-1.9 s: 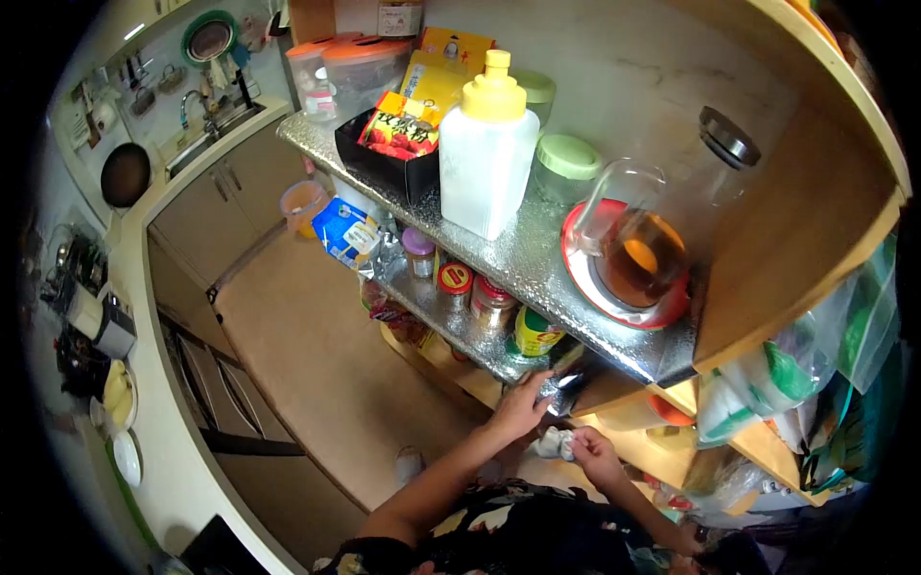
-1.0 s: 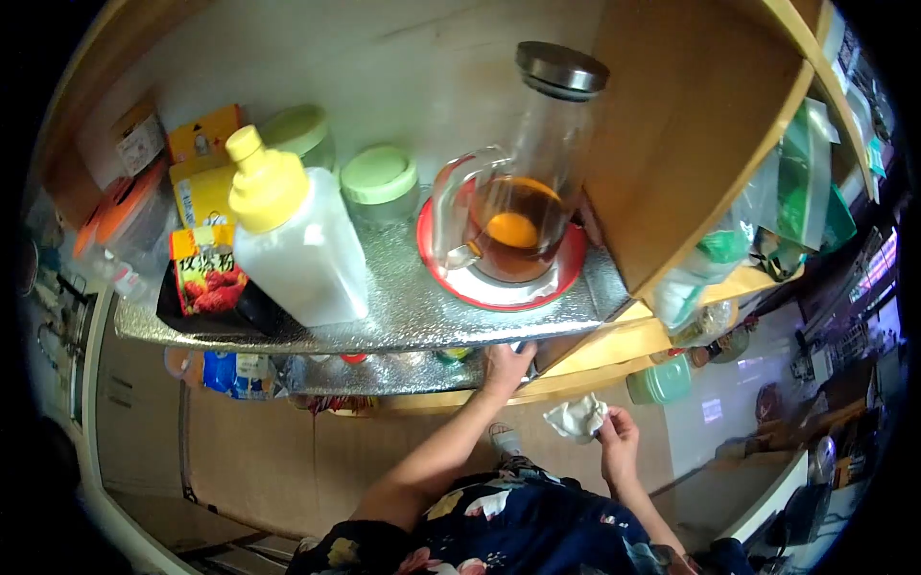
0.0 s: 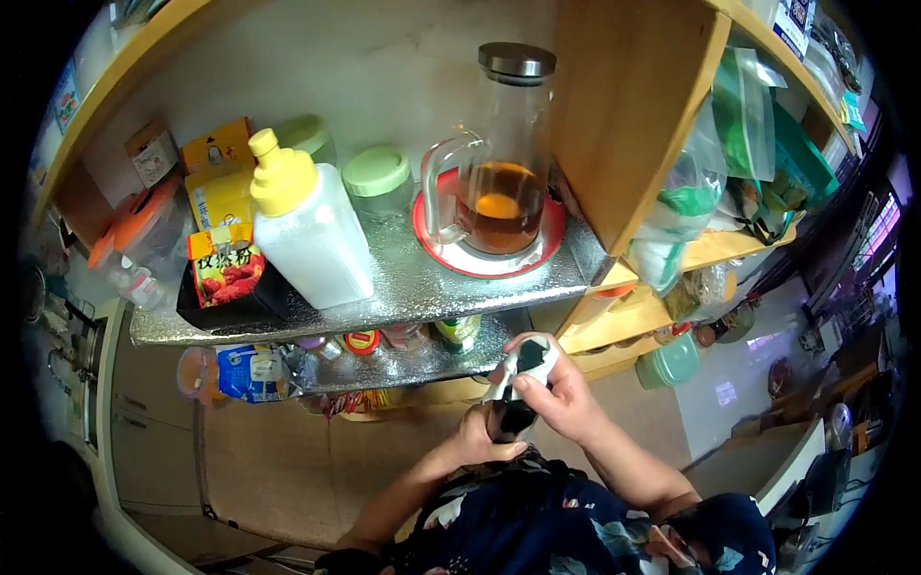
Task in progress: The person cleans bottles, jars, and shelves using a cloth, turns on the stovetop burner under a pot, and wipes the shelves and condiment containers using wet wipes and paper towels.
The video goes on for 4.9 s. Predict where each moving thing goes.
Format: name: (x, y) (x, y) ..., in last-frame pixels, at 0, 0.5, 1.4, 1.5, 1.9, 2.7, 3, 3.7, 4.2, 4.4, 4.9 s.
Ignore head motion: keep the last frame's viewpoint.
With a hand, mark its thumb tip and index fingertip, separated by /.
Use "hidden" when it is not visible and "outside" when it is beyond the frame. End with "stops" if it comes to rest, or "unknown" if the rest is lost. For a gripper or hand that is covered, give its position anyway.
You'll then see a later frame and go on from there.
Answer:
white wet wipe: (512, 369) (511, 397) (569, 372) (577, 368) (567, 351) (531, 388) (514, 379) (497, 402) (497, 339) (497, 321) (499, 328)
dark glass oil bottle with green cap: (512, 407) (524, 408) (525, 394) (532, 401) (536, 416) (523, 411) (513, 394) (454, 402) (427, 416) stops
left hand: (520, 450)/(518, 401) (525, 436)/(509, 389) (538, 427)/(516, 376) (535, 442)/(526, 384) (517, 467)/(537, 433) (537, 432)/(516, 379) (530, 427)/(502, 376) (484, 441)/(465, 397) (455, 458)/(437, 421) stops
right hand: (510, 388)/(504, 351) (515, 407)/(517, 380) (544, 385)/(535, 366) (558, 382)/(533, 369) (622, 357)/(506, 362) (548, 379)/(539, 335) (511, 420)/(491, 383) (508, 412)/(495, 393) (496, 334)/(499, 324) (493, 360)/(488, 335) (498, 346)/(502, 330)

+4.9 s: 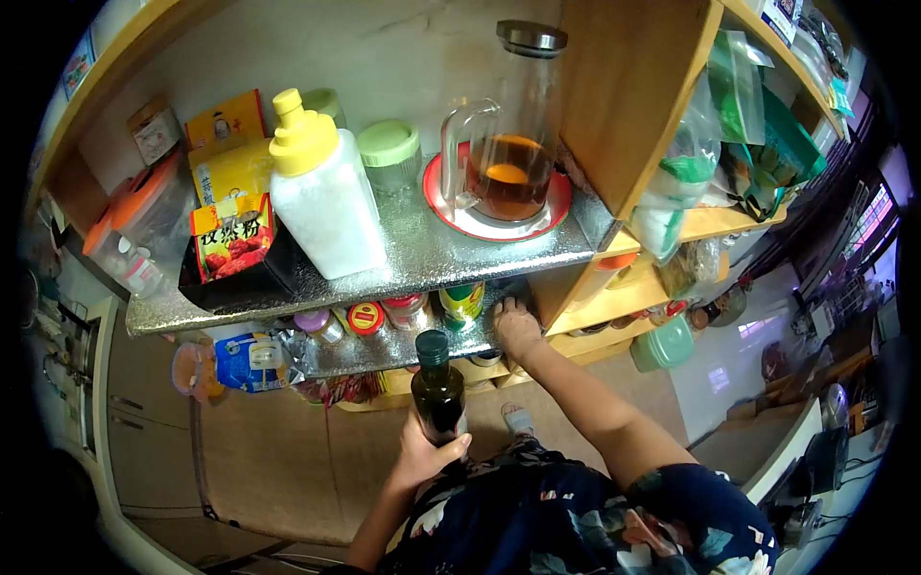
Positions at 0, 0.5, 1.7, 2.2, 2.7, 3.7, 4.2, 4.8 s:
white wet wipe: (501, 306) (509, 288) (531, 288) (501, 306) (494, 328) (343, 366) (501, 306) hidden
dark glass oil bottle with green cap: (439, 397) (421, 400) (415, 414) (397, 419) (392, 414) (327, 456) (360, 423) (374, 429)
left hand: (462, 436)/(442, 398) (450, 440)/(426, 402) (444, 456)/(426, 414) (427, 454)/(403, 417) (421, 444)/(399, 413) (369, 479)/(347, 451) (396, 452)/(381, 420) (412, 457)/(399, 429)
right hand: (501, 324)/(503, 308) (510, 309)/(512, 308) (544, 316)/(539, 301) (506, 327)/(495, 310) (496, 344)/(492, 334) (363, 381)/(347, 370) (510, 330)/(507, 316) (494, 310)/(491, 305)

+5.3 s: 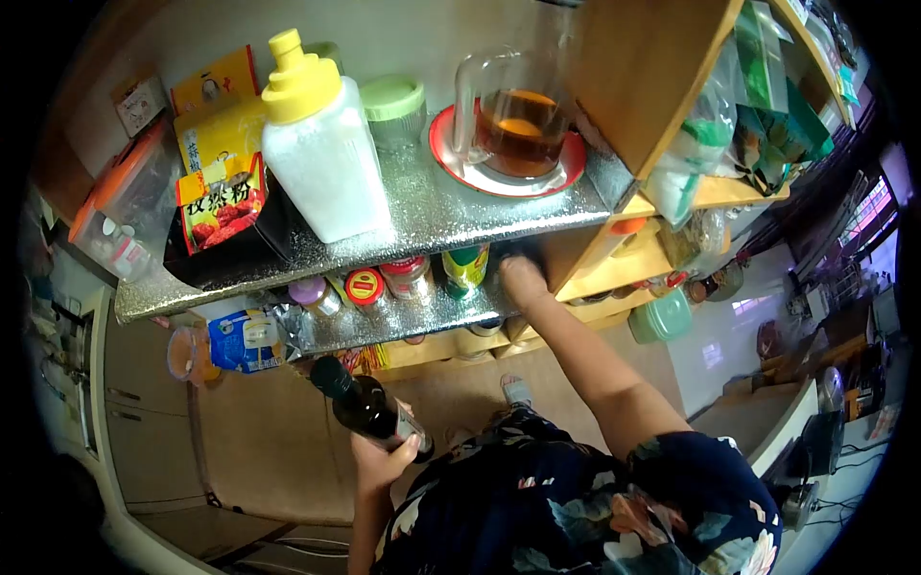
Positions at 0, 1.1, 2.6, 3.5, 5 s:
white wet wipe: hidden (548, 390) (493, 275) (495, 288) (565, 368)
dark glass oil bottle with green cap: (371, 410) (457, 359) (421, 394) (395, 374) (526, 263)
left hand: (414, 438)/(396, 404) (495, 397)/(477, 354) (468, 416)/(446, 388) (445, 391)/(415, 360) (545, 257)/(524, 242)
right hand: (509, 273)/(509, 273) (534, 364)/(540, 364) (497, 241)/(512, 227) (508, 249)/(533, 225) (557, 339)/(552, 342)

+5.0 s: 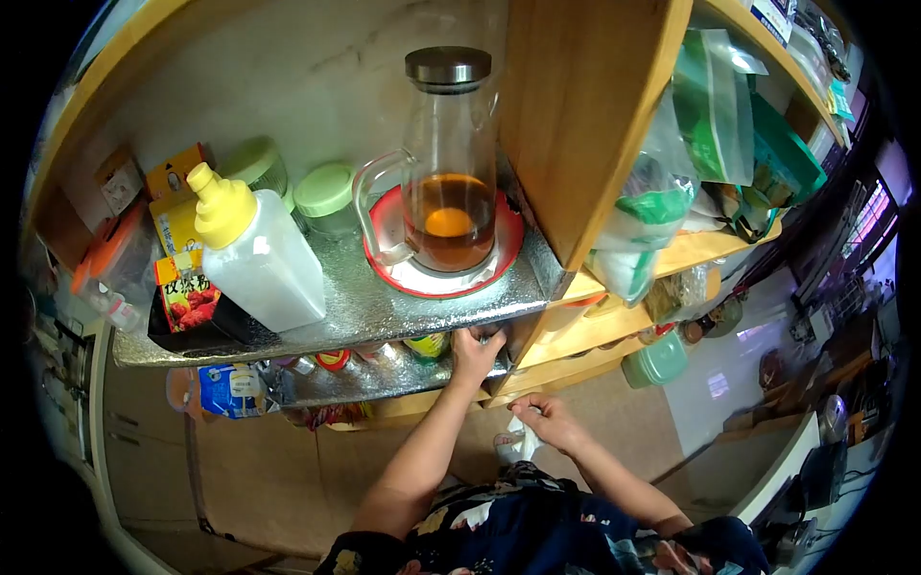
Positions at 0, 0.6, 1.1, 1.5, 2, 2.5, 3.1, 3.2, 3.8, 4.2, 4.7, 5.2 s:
white wet wipe: (524, 436) (483, 404) (492, 402) (483, 404) (485, 391) (389, 396) (357, 464) (353, 463) (382, 465) (411, 381) (369, 442) (446, 397)
green-labelled sauce bottle with yellow cap: (427, 345) (427, 345) (427, 345) (420, 344) (419, 369) (420, 432) (406, 461) (399, 456) (416, 460) (429, 425) (430, 422) (399, 459)
left hand: (504, 328)/(483, 312) (501, 325)/(490, 309) (496, 334)/(469, 313) (437, 334)/(390, 320) (441, 376)/(404, 356) (431, 440)/(394, 408) (426, 467)/(387, 432) (419, 465)/(374, 434) (436, 470)/(401, 435) (444, 447)/(403, 420) (445, 435)/(403, 408) (414, 474)/(372, 447)
right hand: (515, 409)/(513, 410) (474, 376)/(478, 365) (480, 371)/(478, 372) (484, 393)/(482, 390) (496, 379)/(491, 365) (432, 421)/(404, 405) (389, 470)/(356, 452) (378, 466)/(352, 452) (408, 455)/(384, 448) (426, 394)/(405, 391) (421, 448)/(380, 434) (463, 387)/(445, 377)

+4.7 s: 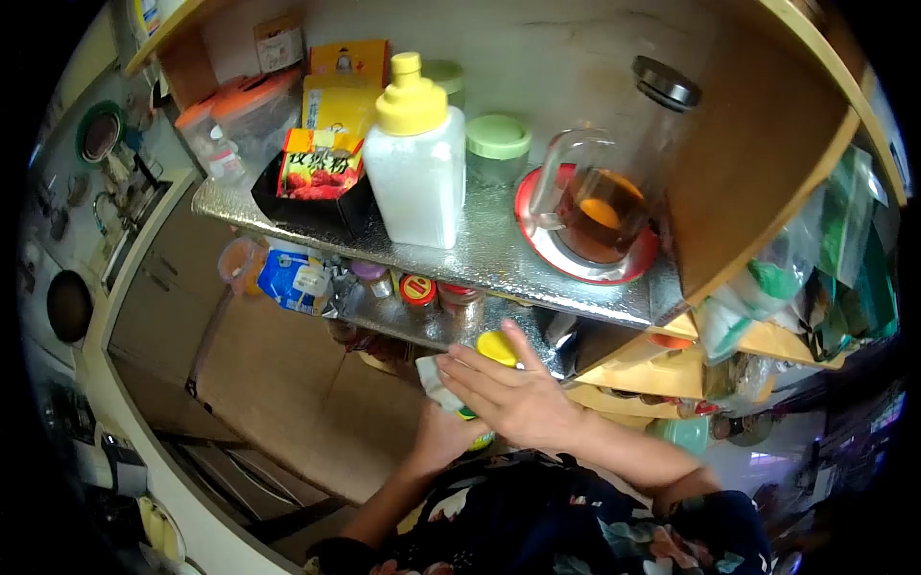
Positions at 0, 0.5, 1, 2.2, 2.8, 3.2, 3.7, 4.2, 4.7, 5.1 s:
white wet wipe: (436, 381) (513, 374) (506, 306) (521, 345) (511, 354) (504, 359) (495, 367) (511, 356) (455, 324) (454, 327)
green-labelled sauce bottle with yellow cap: (484, 391) (432, 414) (411, 417) (486, 314) (515, 317) (500, 313) stops
wide glass jar with red lid: (460, 302) (460, 302) (460, 302) (460, 302) (460, 302) (460, 302) (454, 306) (478, 322) (476, 339) (477, 313)
left hand: (499, 407)/(474, 365) (449, 431)/(422, 389) (430, 435)/(396, 396) (507, 330)/(485, 289) (544, 317)/(532, 298) (504, 327)/(477, 297) (490, 307)/(473, 281) (493, 332)/(455, 292) (490, 343)/(462, 310) (482, 340)/(454, 313)
right hand: (481, 408)/(452, 378) (532, 372)/(520, 355) (496, 323)/(496, 305) (524, 355)/(521, 339) (510, 370)/(508, 360) (449, 356)/(445, 338) (506, 368)/(498, 360) (528, 362)/(525, 351) (485, 338)/(465, 323) (475, 354)/(462, 330)

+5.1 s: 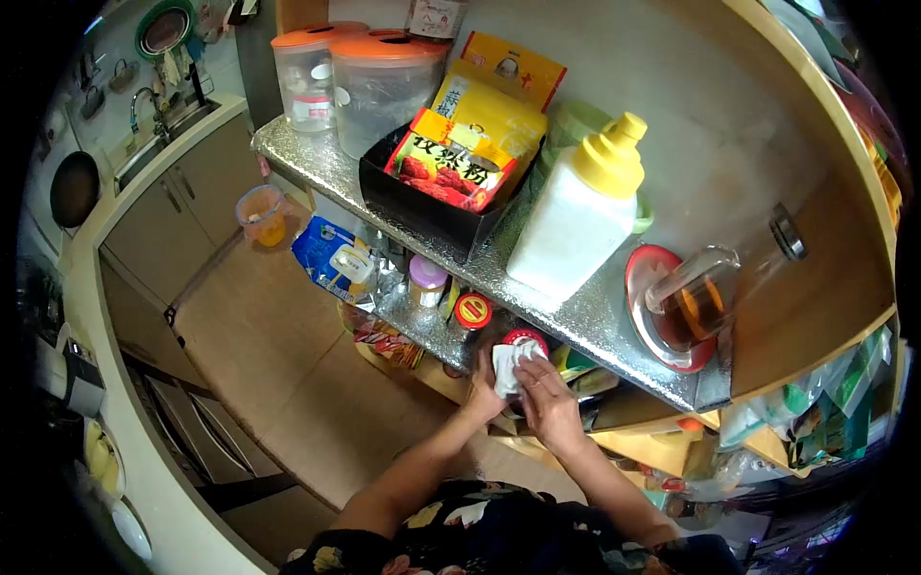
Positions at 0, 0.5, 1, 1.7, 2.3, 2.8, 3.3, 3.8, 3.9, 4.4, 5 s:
white wet wipe: (512, 365) (514, 337) (508, 331) hidden hidden hidden hidden hidden hidden hidden hidden
wide glass jar with red lid: (520, 351) (508, 354) (517, 343) hidden hidden hidden hidden (514, 329) stops
left hand: (520, 379)/(499, 345) (524, 371)/(495, 333) (512, 342)/(500, 322) (488, 466)/(468, 448) (432, 546)/(423, 539) outside outside stops
right hand: (524, 396)/(521, 370) (523, 361)/(528, 333) (519, 353)/(525, 324) (514, 327)/(526, 310) (510, 332)/(522, 324) (502, 330)/(507, 313) (505, 314)/(505, 293) (529, 310)/(526, 288) (535, 309)/(532, 288) (545, 304)/(540, 286) (543, 302)/(537, 283)

